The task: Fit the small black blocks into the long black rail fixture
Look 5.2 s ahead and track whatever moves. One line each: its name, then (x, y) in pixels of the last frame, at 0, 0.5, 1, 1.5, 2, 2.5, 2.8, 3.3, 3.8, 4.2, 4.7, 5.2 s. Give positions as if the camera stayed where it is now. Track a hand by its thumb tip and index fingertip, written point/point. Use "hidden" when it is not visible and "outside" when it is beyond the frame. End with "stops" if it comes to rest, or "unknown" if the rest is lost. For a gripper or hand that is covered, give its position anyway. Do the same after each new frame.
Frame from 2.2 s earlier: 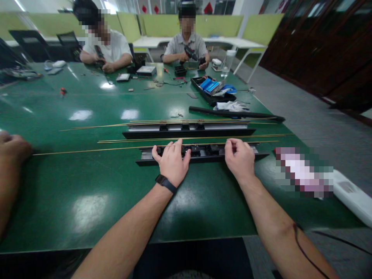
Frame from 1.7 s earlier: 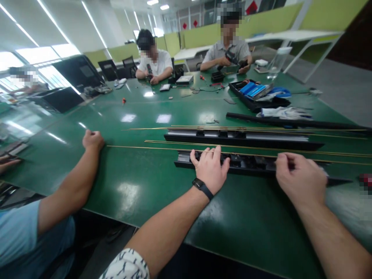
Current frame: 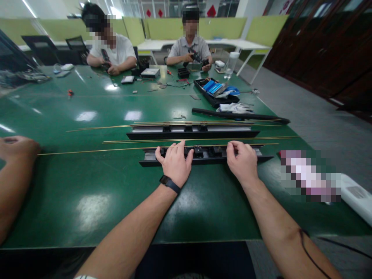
left hand: (191, 150)/(186, 142) (190, 150)/(185, 143) (190, 149)/(185, 143) (191, 149)/(186, 144) (192, 150)/(186, 141) (192, 150)/(186, 142) (192, 150)/(185, 142) (192, 150)/(186, 142) (191, 151)/(186, 140) (191, 151)/(184, 141) (190, 152)/(181, 143) (194, 154)/(194, 146)

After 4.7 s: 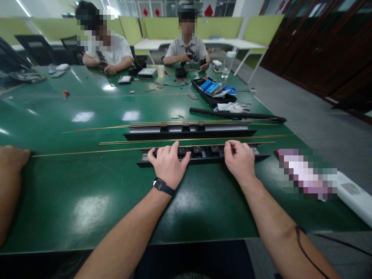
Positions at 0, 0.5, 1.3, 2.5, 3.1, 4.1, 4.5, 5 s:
left hand: (187, 151)/(178, 143) (191, 154)/(191, 146) (193, 156)/(194, 149) (200, 159)/(198, 146) (198, 158)/(201, 145) (196, 156)/(202, 145) (195, 156)/(202, 145) (196, 156)/(198, 146)

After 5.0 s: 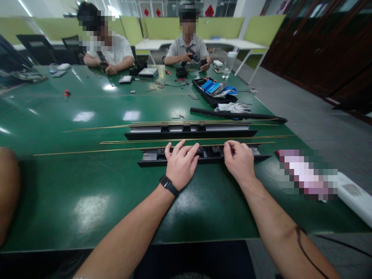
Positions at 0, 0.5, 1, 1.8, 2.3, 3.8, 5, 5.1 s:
left hand: (197, 156)/(199, 146) (198, 157)/(195, 147) (198, 159)/(192, 148) stops

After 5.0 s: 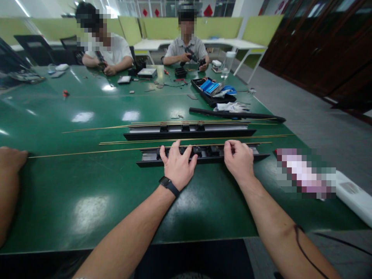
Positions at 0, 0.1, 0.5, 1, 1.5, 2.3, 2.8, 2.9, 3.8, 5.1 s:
long thin brass rod: (154, 148) (153, 148) (151, 148) (152, 148) (148, 148) (146, 148) (146, 148) (146, 148) (147, 147) (151, 148)

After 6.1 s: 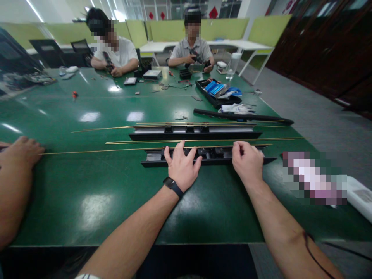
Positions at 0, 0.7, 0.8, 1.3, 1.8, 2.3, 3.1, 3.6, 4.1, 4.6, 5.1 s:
long thin brass rod: (156, 148) (160, 148) (160, 148) (162, 149) (166, 148) (170, 148) (181, 147) (185, 147) (189, 148) (193, 147) (197, 147)
right hand: (236, 145)/(234, 146) (239, 144)/(237, 147) (235, 144)/(233, 147) (237, 145)/(235, 148) (235, 145)/(234, 149) (233, 145)/(231, 148) (242, 144)/(240, 151) stops

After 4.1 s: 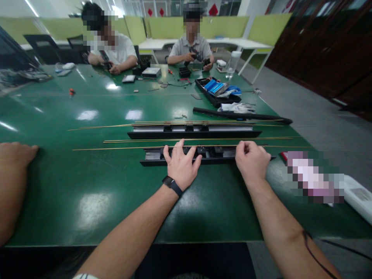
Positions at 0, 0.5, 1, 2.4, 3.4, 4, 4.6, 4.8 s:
long thin brass rod: (189, 146) (192, 146) (197, 146) (207, 146) (213, 146) (218, 146) (221, 146) (221, 146)
right hand: (242, 144)/(240, 149) (239, 143)/(238, 149) (240, 143)/(239, 149) (241, 143)/(240, 148) (236, 143)/(236, 149) (233, 144)/(233, 147) (237, 144)/(237, 149) (240, 144)/(239, 150)

